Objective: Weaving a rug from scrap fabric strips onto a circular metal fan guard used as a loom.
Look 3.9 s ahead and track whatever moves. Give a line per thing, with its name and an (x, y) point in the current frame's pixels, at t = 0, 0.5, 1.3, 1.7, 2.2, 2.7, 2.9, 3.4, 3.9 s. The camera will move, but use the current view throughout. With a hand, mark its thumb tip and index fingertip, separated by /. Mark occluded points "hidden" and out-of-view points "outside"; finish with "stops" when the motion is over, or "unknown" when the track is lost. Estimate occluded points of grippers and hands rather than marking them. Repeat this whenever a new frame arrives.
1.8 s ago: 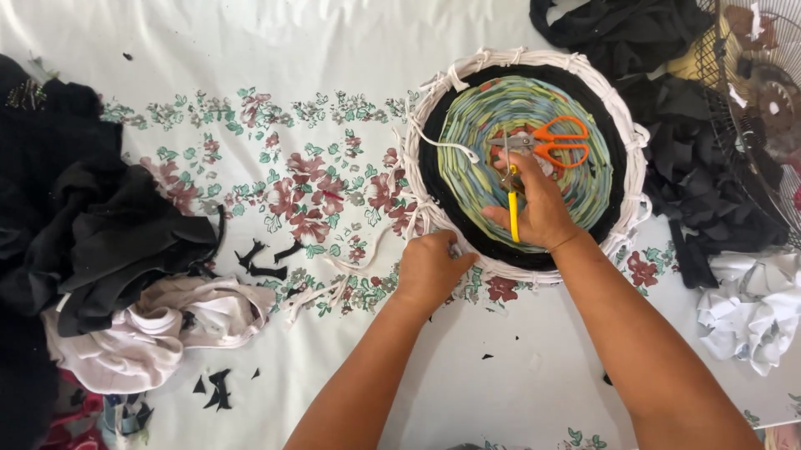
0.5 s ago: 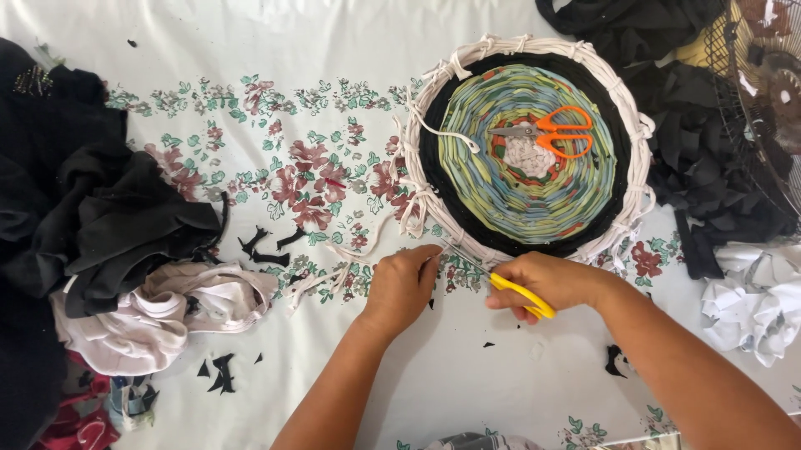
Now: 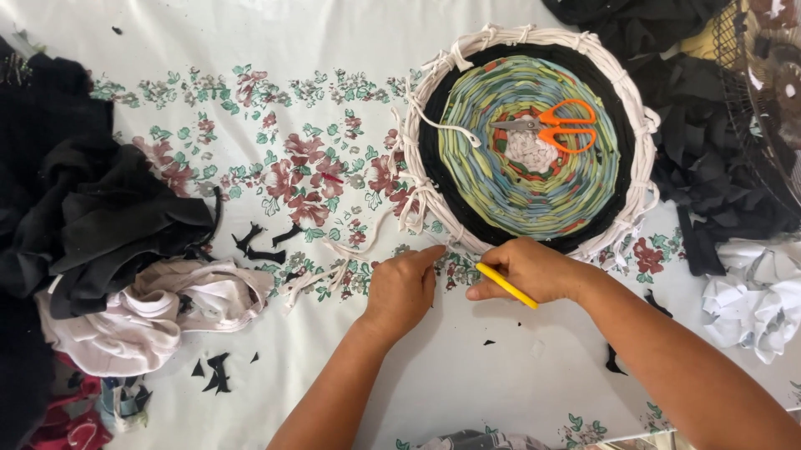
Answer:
yellow-handled scissors: (487, 271) (487, 272) (475, 223) (499, 207) (500, 218) (503, 269) (490, 263) stops
left hand: (427, 268)/(439, 248) (427, 267)/(443, 249) (460, 229)/(456, 221) (471, 224)/(464, 213) (453, 239)/(449, 236) (442, 242)/(441, 243) (444, 245)/(442, 243) (441, 249)/(442, 245) (417, 204)/(404, 177)
right hand: (470, 301)/(504, 295) (472, 298)/(503, 293) (469, 250)/(483, 205) (484, 230)/(492, 196) (486, 250)/(499, 205) (494, 307)/(523, 298) (477, 299)/(511, 288) (476, 289)/(507, 285) (472, 287)/(487, 293)

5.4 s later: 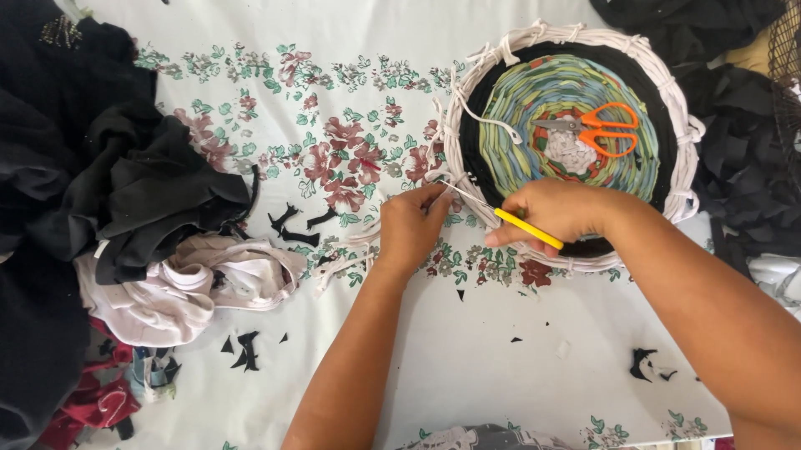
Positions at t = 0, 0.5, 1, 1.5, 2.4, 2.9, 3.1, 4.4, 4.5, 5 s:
yellow-handled scissors: (502, 214) (489, 204) (489, 206) (490, 206) (490, 207) (489, 206) (487, 206) (462, 215) stops
left hand: (446, 197)/(445, 191) (443, 198)/(444, 188) (440, 198)/(441, 189) (437, 197)/(440, 190) (437, 199)/(441, 192) (435, 205)/(445, 195) (426, 211)/(437, 205) (442, 183)/(440, 174) stops
right hand: (487, 242)/(522, 245) (478, 237)/(506, 226) (477, 236)/(509, 228) (478, 240)/(498, 228) (477, 234)/(515, 233) (479, 235)/(508, 232) (480, 234)/(511, 230) (439, 215)/(456, 238) (439, 211)/(456, 237) (438, 218)/(456, 247)

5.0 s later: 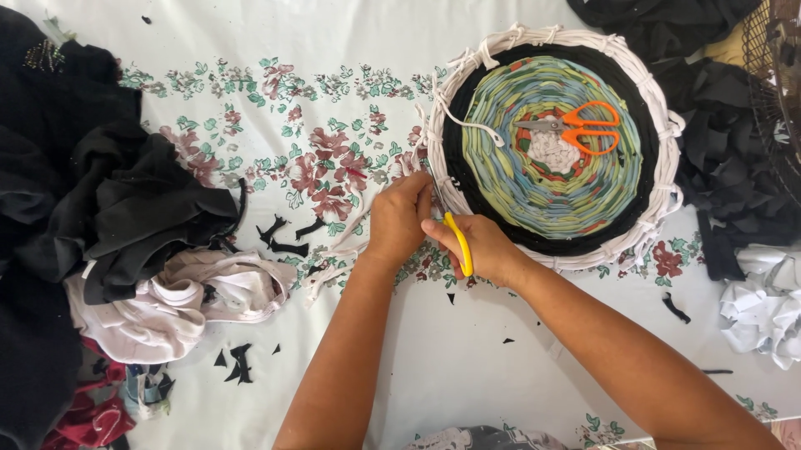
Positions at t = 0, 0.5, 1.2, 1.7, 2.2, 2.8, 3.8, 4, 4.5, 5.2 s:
round woven rug on fan guard loom: (553, 146) (553, 146) (553, 146) (537, 150) (504, 138) (499, 142) (505, 135) stops
yellow-handled scissors: (451, 221) (446, 220) (531, 118) (499, 151) (465, 159) (488, 182) stops
orange-handled scissors: (569, 126) (569, 126) (569, 126) (552, 119) (496, 103) (539, 138) (496, 243) (490, 245) (460, 273) (446, 269)
left hand: (428, 188)/(428, 182) (423, 194)/(423, 188) (439, 206)/(437, 175) (432, 214)/(447, 184) (451, 256)/(450, 233) (393, 206)/(399, 188) (410, 238)/(401, 232) (415, 223)/(406, 205) (405, 237)/(406, 237) (412, 238)/(413, 231)
right hand: (427, 225)/(447, 252) (426, 222)/(446, 255) (516, 158)/(554, 109) (534, 133)/(548, 111) (464, 159)/(477, 95) (533, 149)/(522, 117) (498, 256)/(489, 230) (489, 241)/(477, 249) (451, 262)/(457, 293) (424, 267)/(443, 283)

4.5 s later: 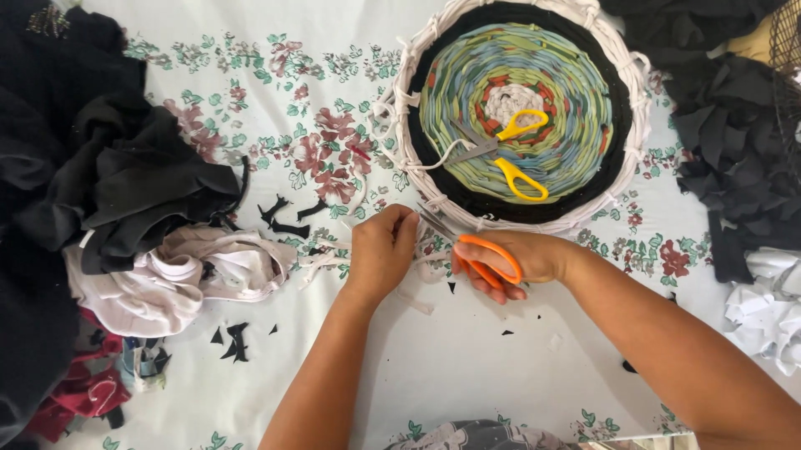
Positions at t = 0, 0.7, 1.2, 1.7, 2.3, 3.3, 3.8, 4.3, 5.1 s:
round woven rug on fan guard loom: (518, 111) (518, 111) (518, 111) (518, 111) (518, 111) (518, 111) (518, 111) (544, 94) (535, 93)
orange-handled scissors: (468, 247) (453, 243) (505, 238) (483, 235) (469, 227) (476, 222) (485, 211) (529, 206) (483, 235)
left hand: (413, 217)/(414, 218) (420, 219)/(421, 212) (426, 235)/(419, 228) (426, 235)/(425, 231) (423, 238)/(425, 224) (413, 241)/(423, 229) (439, 269)/(430, 243) (406, 206)/(409, 170) (435, 196)/(433, 187)
right hand: (459, 244)/(462, 278) (431, 248)/(449, 267) (485, 257)/(518, 264) (466, 263)/(496, 262) (454, 254)/(488, 251) (462, 236)/(503, 253) (464, 254)/(488, 247) (526, 212)/(526, 187) (460, 232)/(487, 271)

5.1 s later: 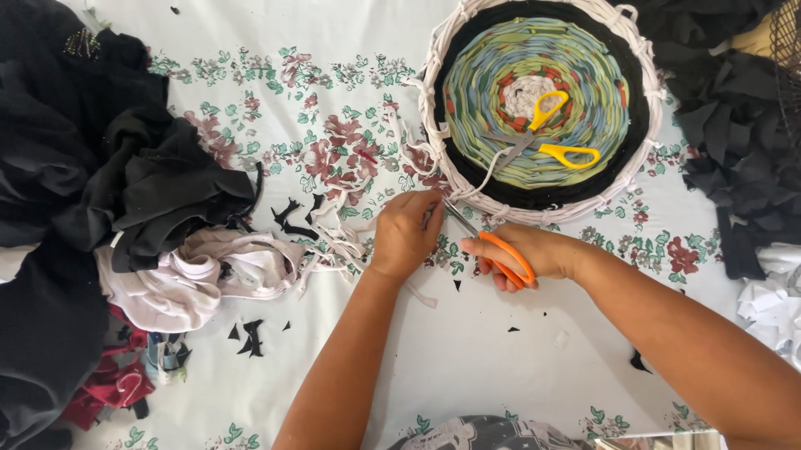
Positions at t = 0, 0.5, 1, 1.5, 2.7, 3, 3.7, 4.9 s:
orange-handled scissors: (487, 243) (476, 226) (477, 230) (472, 228) (481, 241) (482, 226) (479, 216) (478, 214)
left hand: (440, 205)/(438, 197) (443, 208)/(440, 201) (439, 209)/(439, 203) (441, 212)/(441, 207) (429, 214)/(427, 212) (427, 233)/(439, 203) (427, 251)/(442, 207) (425, 252)/(440, 207)
right hand: (464, 240)/(493, 277) (456, 225)/(478, 263) (454, 228)/(487, 263) (447, 228)/(484, 261) (474, 218)/(466, 261) (464, 226)/(479, 256) (456, 236)/(493, 245) (452, 228)/(493, 242)

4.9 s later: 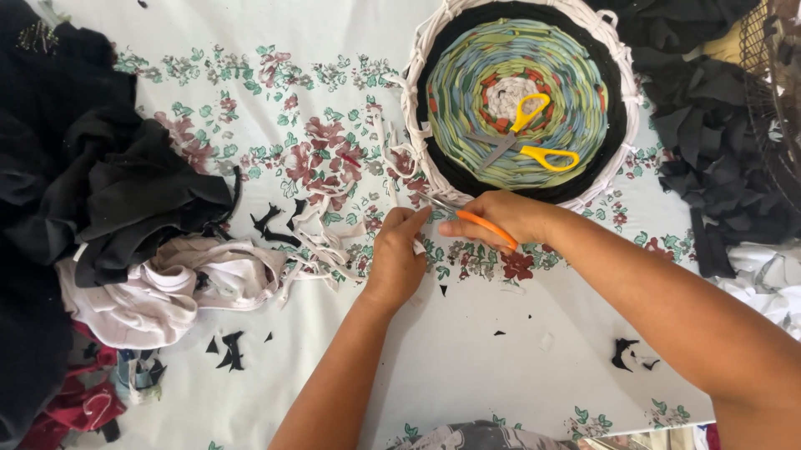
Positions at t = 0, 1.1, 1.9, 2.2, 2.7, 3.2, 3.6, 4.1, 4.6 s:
round woven rug on fan guard loom: (519, 104) (519, 104) (519, 104) (519, 104) (519, 104) (518, 93) (500, 84) (492, 88) (492, 88)
orange-handled scissors: (467, 216) (479, 231) (462, 199) (462, 199) (487, 181) (528, 155) (528, 166) (527, 227) (512, 233)
left hand: (413, 255)/(428, 210) (419, 235)/(418, 224) (434, 200)/(433, 200) (446, 204)/(441, 204) (418, 158)/(409, 123) (424, 179)/(429, 173) (444, 212)/(419, 182) (457, 212)/(436, 182) (447, 227)/(443, 229)
right hand: (441, 231)/(482, 244) (459, 261)/(482, 241) (455, 201)/(463, 180) (456, 202)/(466, 179) (473, 189)/(493, 166) (514, 164)/(538, 128) (514, 175)/(527, 133) (510, 253)/(530, 246) (495, 258)/(515, 249)

